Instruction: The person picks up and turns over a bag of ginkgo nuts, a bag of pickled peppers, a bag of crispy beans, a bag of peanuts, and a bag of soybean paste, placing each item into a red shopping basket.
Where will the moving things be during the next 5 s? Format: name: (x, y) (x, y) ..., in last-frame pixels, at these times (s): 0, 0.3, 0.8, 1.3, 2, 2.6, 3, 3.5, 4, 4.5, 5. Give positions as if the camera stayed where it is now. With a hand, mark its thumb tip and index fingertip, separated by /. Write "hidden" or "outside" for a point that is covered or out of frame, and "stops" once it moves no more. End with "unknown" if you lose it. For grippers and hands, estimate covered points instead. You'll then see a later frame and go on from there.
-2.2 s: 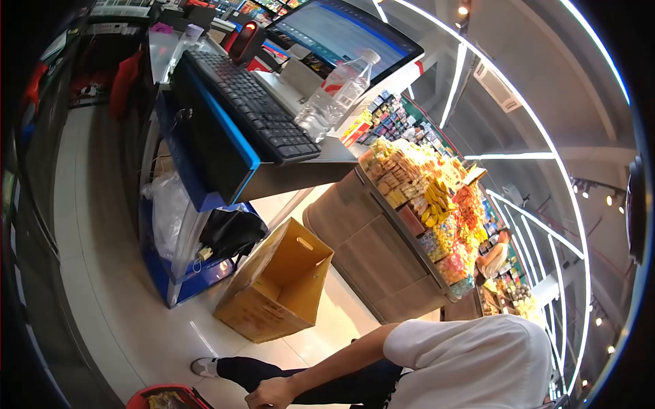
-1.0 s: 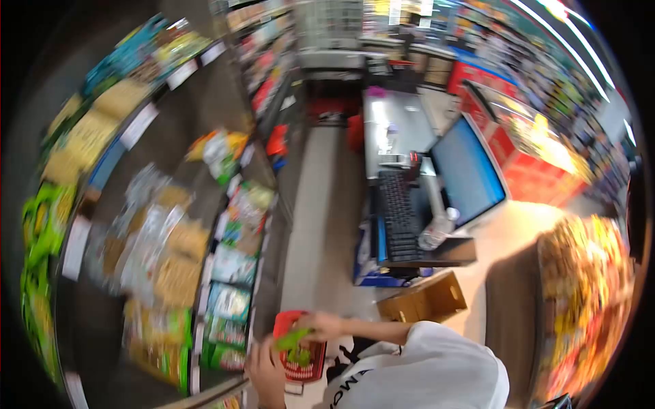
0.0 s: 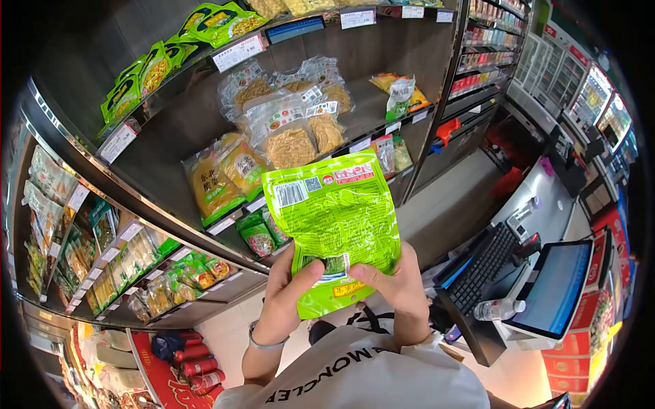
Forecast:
green pouch of crispy beans: (334, 233) (360, 219) (353, 262) (354, 272) (355, 269) (319, 282) (273, 262) (183, 110) (209, 26) stops
left hand: (318, 264)/(323, 236) (286, 252)/(306, 231) (327, 292)/(335, 264) (318, 292)/(328, 274) (308, 274)/(327, 263) (342, 294)/(346, 313) (237, 287)/(254, 282) (153, 140)/(154, 142) (182, 38)/(178, 47) (198, 45)/(185, 50) (322, 302)/(319, 294)
right hand: (350, 268)/(350, 244) (366, 260)/(366, 234) (387, 232)/(397, 200) (382, 273)/(366, 246) (393, 274)/(370, 237) (390, 342)/(368, 339) (310, 292)/(301, 258) (201, 114)/(210, 91) (224, 30)/(232, 17) (232, 35)/(244, 19) (328, 287)/(328, 284)

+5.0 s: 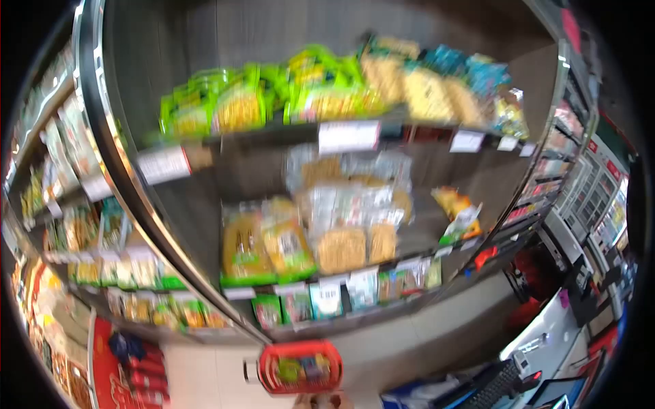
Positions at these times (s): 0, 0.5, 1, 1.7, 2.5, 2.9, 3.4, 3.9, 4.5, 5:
green pouch of crispy beans: (289, 370) (289, 370) (289, 370) (287, 378) (219, 389) (160, 398) outside outside outside outside
left hand: (319, 405)/(318, 395) outside outside outside (223, 395)/(230, 384) outside/(147, 390) outside outside outside/(130, 408) unknown
right hand: (329, 392)/(330, 388) (330, 404)/(332, 407) (301, 377)/(301, 377) (291, 379)/(294, 379) outside/(225, 408) outside outside outside outside outside

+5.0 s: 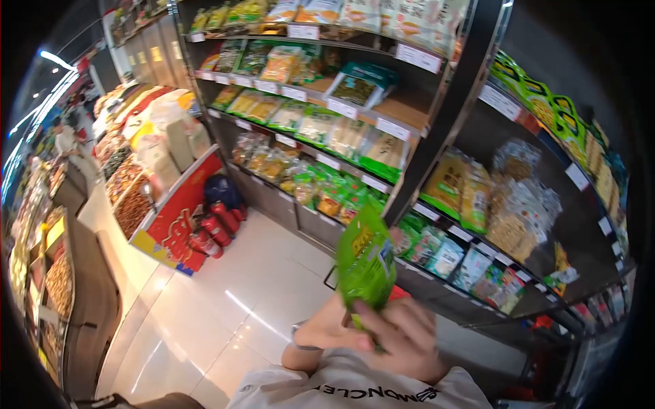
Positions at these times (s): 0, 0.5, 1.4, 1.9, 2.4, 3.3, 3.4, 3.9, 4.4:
green pouch of crispy beans: (365, 264) (317, 292) (352, 264) (361, 278) (411, 304) (585, 128) (576, 128) (576, 135) (575, 138)
left hand: (362, 329)/(369, 225) (224, 301)/(361, 237) (326, 312)/(294, 249) (334, 286)/(316, 240) (394, 308)/(395, 290) (590, 135)/(600, 117) (581, 132)/(590, 114) (578, 134)/(587, 122) (416, 277)/(418, 269)
right hand: (364, 332)/(366, 306) (346, 366)/(342, 353) (360, 320)/(371, 280) (384, 333)/(386, 291) (419, 321)/(429, 304) (601, 147)/(605, 142) (590, 144)/(595, 139) (582, 158)/(602, 139) (445, 296)/(451, 287)

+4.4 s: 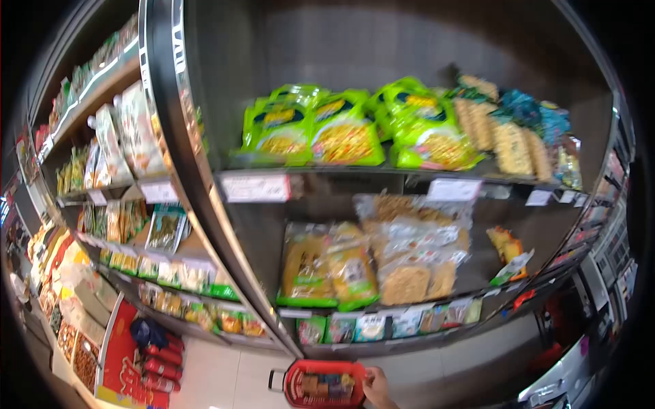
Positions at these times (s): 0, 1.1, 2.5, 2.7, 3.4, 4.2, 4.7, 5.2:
vacuum bag of ginkgo nuts: (317, 390) (317, 390) (307, 402) outside (238, 380) outside outside outside
left hand: (318, 377)/(318, 370) outside outside outside/(259, 406) (211, 382)/(213, 362) outside outside outside
right hand: (364, 380)/(366, 369) (324, 396)/(324, 395) (313, 402)/(315, 399) outside/(290, 403) (282, 395)/(273, 369) (298, 407)/(301, 381) outside outside

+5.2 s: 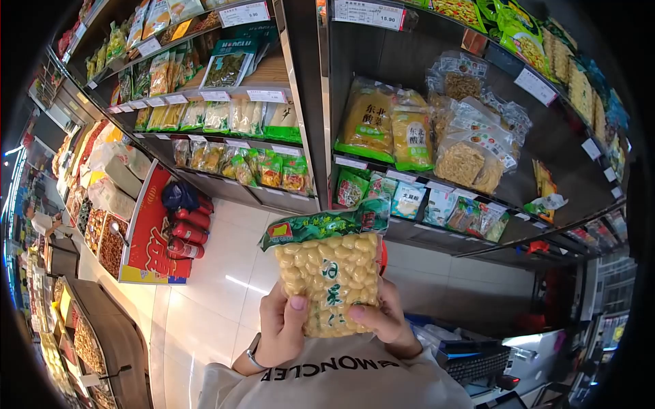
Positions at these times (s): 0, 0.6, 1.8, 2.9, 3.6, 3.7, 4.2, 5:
vacuum bag of ginkgo nuts: (327, 274) (280, 283) (310, 269) (591, 170) (581, 84) (580, 85) (585, 94) hidden
left hand: (298, 296)/(314, 271) (252, 309)/(269, 278) (285, 277)/(290, 271) (589, 177)/(584, 167) (584, 104)/(578, 81) (582, 100)/(575, 79) (583, 105)/(577, 85) (331, 310)/(327, 304)
right hand: (352, 310)/(334, 274) (320, 335)/(312, 286) (308, 306)/(315, 285) (596, 200)/(597, 188) (586, 114)/(593, 107) (586, 114)/(593, 105) (590, 129)/(598, 112) (388, 279)/(385, 276)

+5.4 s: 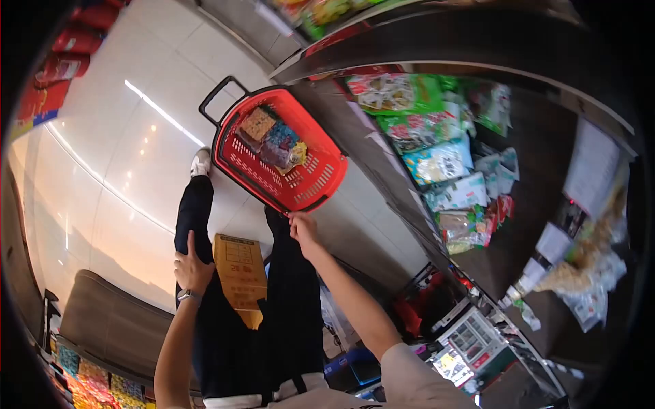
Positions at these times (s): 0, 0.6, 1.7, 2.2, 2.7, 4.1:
vacuum bag of ginkgo nuts: (257, 124) (257, 124) (397, 303) outside hidden hidden
left hand: (210, 265)/(189, 232) (190, 227)/(177, 211) (280, 298)/(293, 293) unknown
right hand: (292, 223)/(290, 215) (257, 139)/(254, 143) (399, 342)/(401, 333) outside unknown

